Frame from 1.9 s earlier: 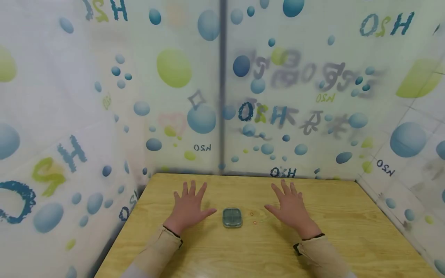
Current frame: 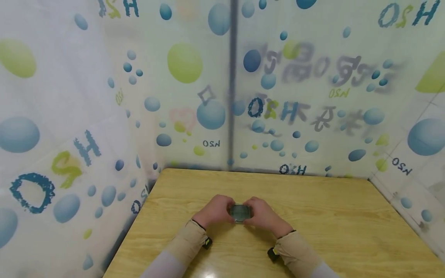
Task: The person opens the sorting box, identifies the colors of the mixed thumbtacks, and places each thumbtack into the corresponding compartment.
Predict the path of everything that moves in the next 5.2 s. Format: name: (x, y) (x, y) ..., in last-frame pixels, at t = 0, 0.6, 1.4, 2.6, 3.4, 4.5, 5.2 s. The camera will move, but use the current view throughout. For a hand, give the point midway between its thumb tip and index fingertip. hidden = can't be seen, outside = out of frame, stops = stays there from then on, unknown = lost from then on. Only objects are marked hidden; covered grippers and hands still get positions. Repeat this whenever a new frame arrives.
right hand: (239, 215) (241, 215) (243, 206) (249, 199) (247, 198) (266, 191) (265, 204)

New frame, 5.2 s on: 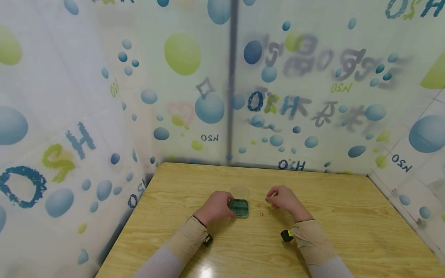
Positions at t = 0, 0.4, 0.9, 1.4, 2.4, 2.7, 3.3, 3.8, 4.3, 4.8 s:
yellow thumbtack: (268, 205) (268, 205) (267, 207) (267, 207) (268, 207) (268, 207) (267, 204) (262, 196) (262, 190) (265, 187)
right hand: (263, 200) (263, 204) (264, 207) (265, 208) (267, 208) (267, 208) (265, 203) (258, 196) (258, 189) (262, 185)

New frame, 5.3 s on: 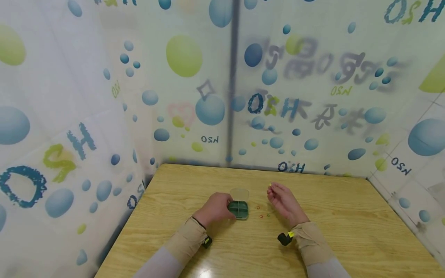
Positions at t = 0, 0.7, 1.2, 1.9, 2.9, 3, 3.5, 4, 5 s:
yellow thumbtack: (270, 185) (278, 185) (282, 184) (278, 184) (258, 189) (254, 193) (246, 202) (244, 206) hidden
right hand: (268, 184) (275, 185) (279, 184) (276, 184) (255, 190) (251, 193) (243, 203) (240, 208) (236, 206)

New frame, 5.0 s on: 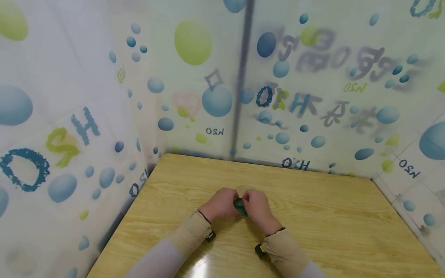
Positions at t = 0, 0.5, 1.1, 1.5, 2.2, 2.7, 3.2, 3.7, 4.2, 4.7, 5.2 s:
right hand: (239, 201) (239, 199) (238, 199) (242, 198) (258, 194) (259, 199) stops

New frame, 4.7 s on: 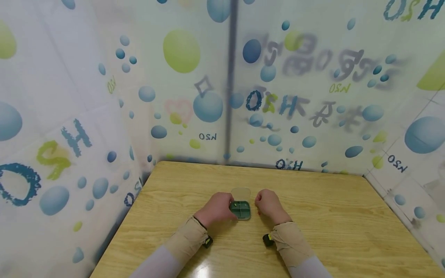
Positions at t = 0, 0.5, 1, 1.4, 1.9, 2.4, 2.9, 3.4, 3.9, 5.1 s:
red thumbtack: (256, 204) (256, 203) (255, 200) (254, 194) (255, 185) (261, 180) (267, 181) (275, 180) (269, 181) (246, 197)
right hand: (254, 204) (253, 203) (253, 198) (252, 193) (251, 185) (258, 181) (265, 180) (272, 180) (267, 181) (242, 198)

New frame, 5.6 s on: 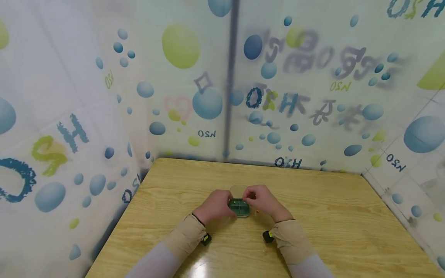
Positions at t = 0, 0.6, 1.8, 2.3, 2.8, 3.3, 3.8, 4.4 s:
right hand: (239, 200) (240, 201) (240, 199) (240, 199) (239, 201) (246, 200) (252, 199) (252, 208)

